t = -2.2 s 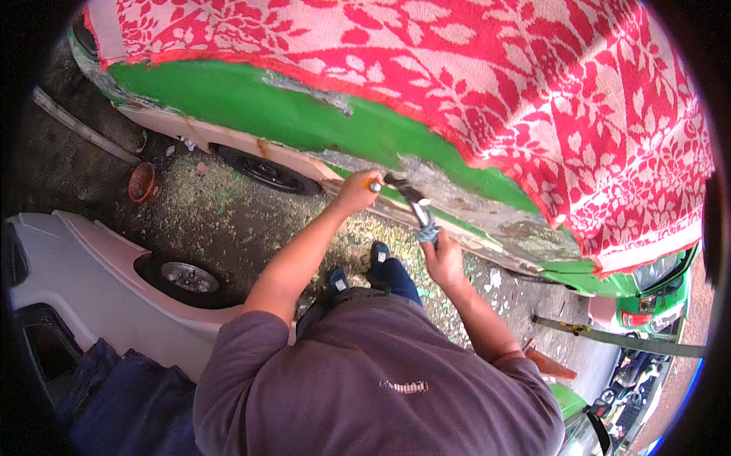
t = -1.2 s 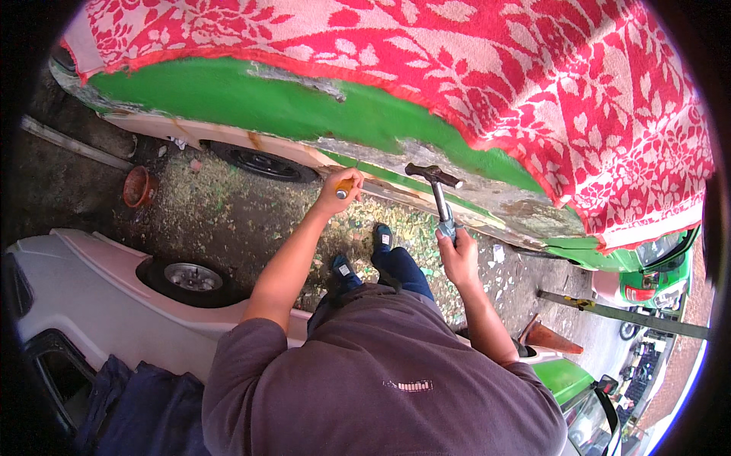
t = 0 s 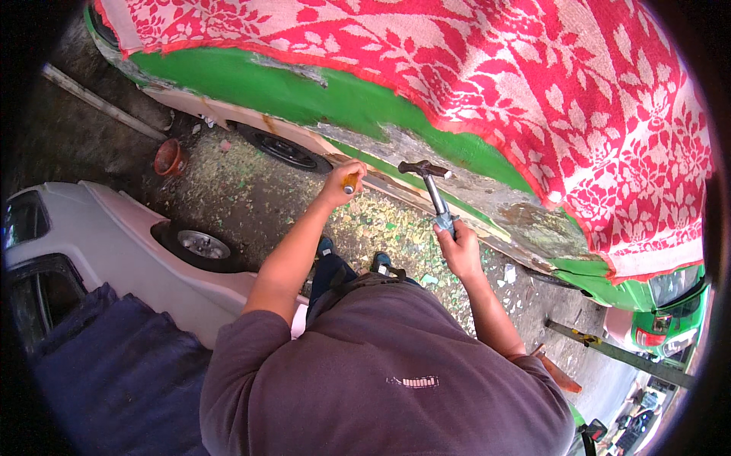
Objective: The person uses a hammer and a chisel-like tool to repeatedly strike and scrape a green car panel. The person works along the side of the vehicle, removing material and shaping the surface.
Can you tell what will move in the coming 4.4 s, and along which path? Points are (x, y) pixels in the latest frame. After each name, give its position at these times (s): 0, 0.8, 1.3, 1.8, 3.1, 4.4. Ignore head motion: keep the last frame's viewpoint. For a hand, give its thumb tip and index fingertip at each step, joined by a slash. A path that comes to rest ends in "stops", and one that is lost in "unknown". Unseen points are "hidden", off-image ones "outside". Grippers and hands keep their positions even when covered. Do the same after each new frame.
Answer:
hammer with steel shaft and blue-wrapped grip: (435, 196) (424, 192) (355, 214) (364, 212) (364, 189) (362, 210)
yellow-handled chisel tool: (351, 180) (350, 186) (349, 181) (347, 179) (347, 162) (344, 175)
left hand: (362, 183)/(358, 179) (360, 187)/(355, 184) (361, 183)/(356, 180) (359, 180)/(355, 177) (355, 168)/(351, 161) (358, 177)/(352, 176)
right hand: (434, 228)/(444, 237) (422, 222)/(433, 230) (377, 232)/(393, 225) (382, 231)/(398, 223) (377, 211)/(397, 210) (379, 232)/(398, 232)

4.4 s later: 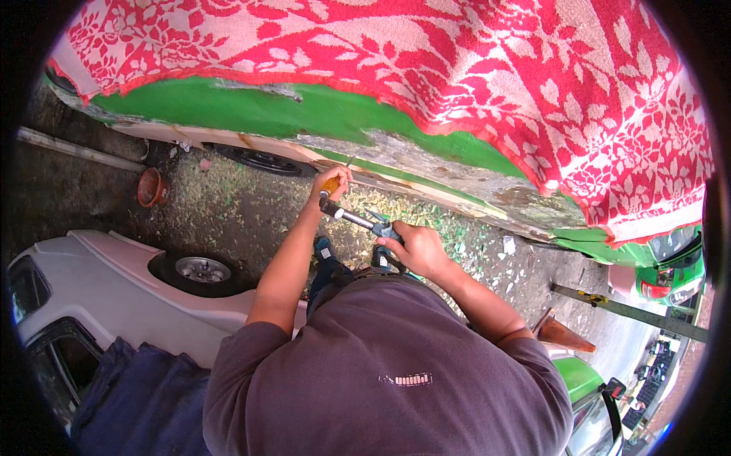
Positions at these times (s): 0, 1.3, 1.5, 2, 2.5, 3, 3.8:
hammer with steel shaft and blue-wrapped grip: (359, 221) (366, 212) (360, 213) (364, 200) (377, 214) (377, 238) (386, 226)
yellow-handled chisel tool: (332, 184) (336, 178) (335, 177) (337, 169) (344, 183) (348, 191) (350, 176)
left hand: (347, 183)/(341, 183) (351, 178)/(344, 179) (351, 176)/(343, 174) (351, 175)/(344, 173) (354, 190)/(347, 187) (359, 191)/(354, 190) (362, 176)/(357, 179)
right hand: (380, 242)/(398, 238) (387, 231)/(403, 224) (384, 229)/(400, 221) (386, 223)/(402, 217) (396, 236)/(411, 233) (400, 249)/(415, 237) (405, 242)/(419, 235)

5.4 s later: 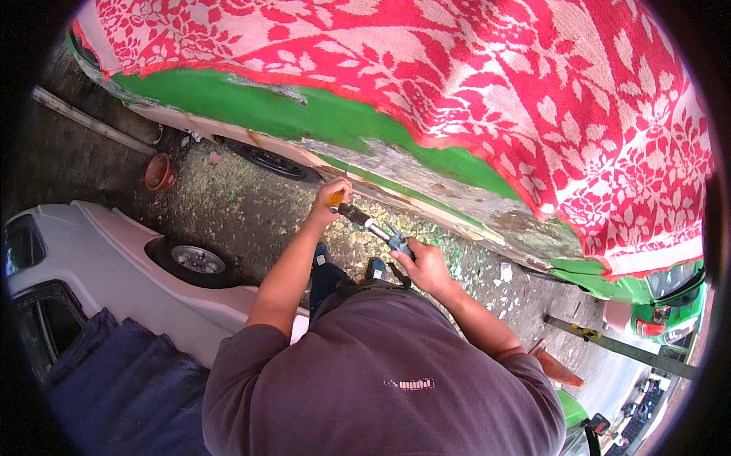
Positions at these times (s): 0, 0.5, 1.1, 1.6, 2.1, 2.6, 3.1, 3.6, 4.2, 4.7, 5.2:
hammer with steel shaft and blue-wrapped grip: (376, 230) (383, 232) (382, 229) (371, 229) (367, 225) (367, 225) (384, 215) (372, 216) (333, 211) (319, 219) (331, 215)
yellow-handled chisel tool: (337, 197) (332, 197) (332, 199) (333, 193) (337, 193) (330, 193) (335, 191) (315, 188) (308, 195) (312, 184) (312, 194)
left hand: (352, 197)/(343, 198) (348, 193)/(338, 194) (343, 198)/(335, 198) (349, 189)/(339, 192) (349, 192)/(342, 193) (345, 190)/(337, 191) (344, 188)/(339, 187) (324, 186)/(318, 184) (315, 197)/(311, 189) (318, 188)/(314, 182) (316, 196)/(317, 187)
right hand: (392, 254)/(407, 253) (397, 255)/(414, 257) (394, 254)/(412, 255) (387, 253)/(405, 251) (384, 249)/(402, 248) (383, 248)/(400, 248) (395, 238)/(413, 239) (382, 241)/(401, 247) (341, 237)/(362, 244) (326, 240)/(345, 243) (336, 239)/(356, 246)

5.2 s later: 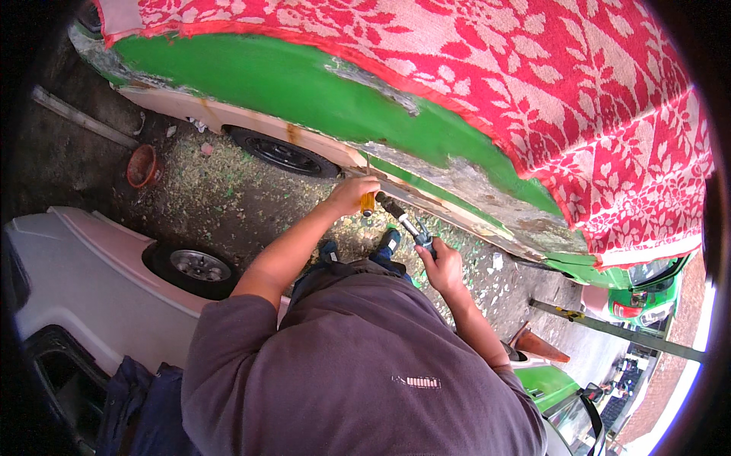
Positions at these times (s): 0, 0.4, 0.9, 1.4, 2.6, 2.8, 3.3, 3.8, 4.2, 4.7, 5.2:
hammer with steel shaft and blue-wrapped grip: (407, 223) (401, 238) (398, 231) (406, 221) (420, 215) (414, 206) (393, 202) (381, 198) (385, 197) (385, 199) (379, 217)
yellow-handled chisel tool: (368, 198) (370, 190) (371, 180) (365, 189) (346, 193) (322, 180) (322, 175) (325, 166) (325, 173) (332, 177) (332, 173)
left hand: (370, 200)/(374, 192) (372, 192)/(373, 186) (375, 185)/(375, 180) (370, 191)/(370, 185) (354, 191)/(351, 186) (331, 179)/(328, 177) (327, 176)/(325, 172) (328, 169)/(328, 163) (334, 177)/(330, 172) stops
right hand: (416, 248)/(432, 253) (412, 253)/(426, 255) (408, 251)/(421, 251) (415, 245)/(428, 246) (420, 241)/(433, 248) (416, 232)/(428, 238) (399, 226)/(413, 231) (388, 223)/(405, 227) (390, 224)/(406, 227) (391, 226)/(407, 231) (388, 238)/(403, 236)

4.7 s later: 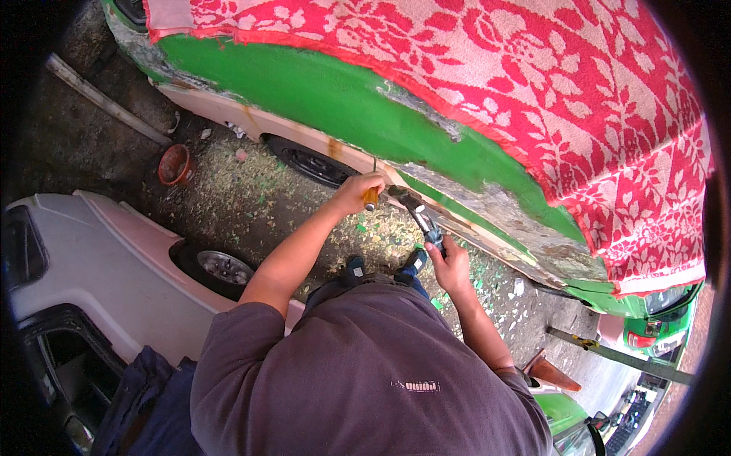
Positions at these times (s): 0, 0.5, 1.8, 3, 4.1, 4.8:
hammer with steel shaft and blue-wrapped grip: (421, 219) (415, 236) (423, 220) (413, 197) (354, 184) (331, 182)
yellow-handled chisel tool: (371, 194) (371, 189) (349, 181) (332, 174) (319, 148) (309, 163)
left hand: (374, 198)/(374, 188) (373, 197)/(374, 187) (358, 183)/(355, 175) (343, 176)/(341, 171) (333, 151)/(331, 148) (322, 168)/(322, 159)
right hand: (426, 245)/(440, 251) (422, 256)/(436, 255) (425, 245)/(437, 247) (421, 217)/(434, 216) (361, 211)/(383, 213) (347, 208)/(368, 209)

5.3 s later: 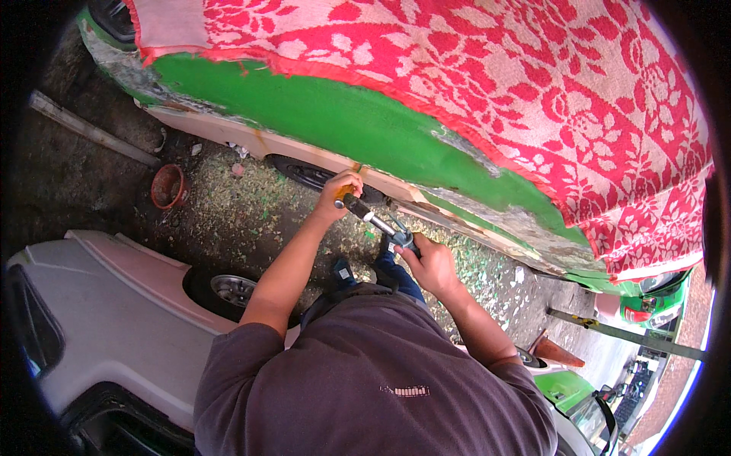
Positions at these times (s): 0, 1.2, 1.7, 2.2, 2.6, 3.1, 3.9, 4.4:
hammer with steel shaft and blue-wrapped grip: (379, 223) (373, 225) (375, 232) (373, 227) (371, 225) (362, 227) stops

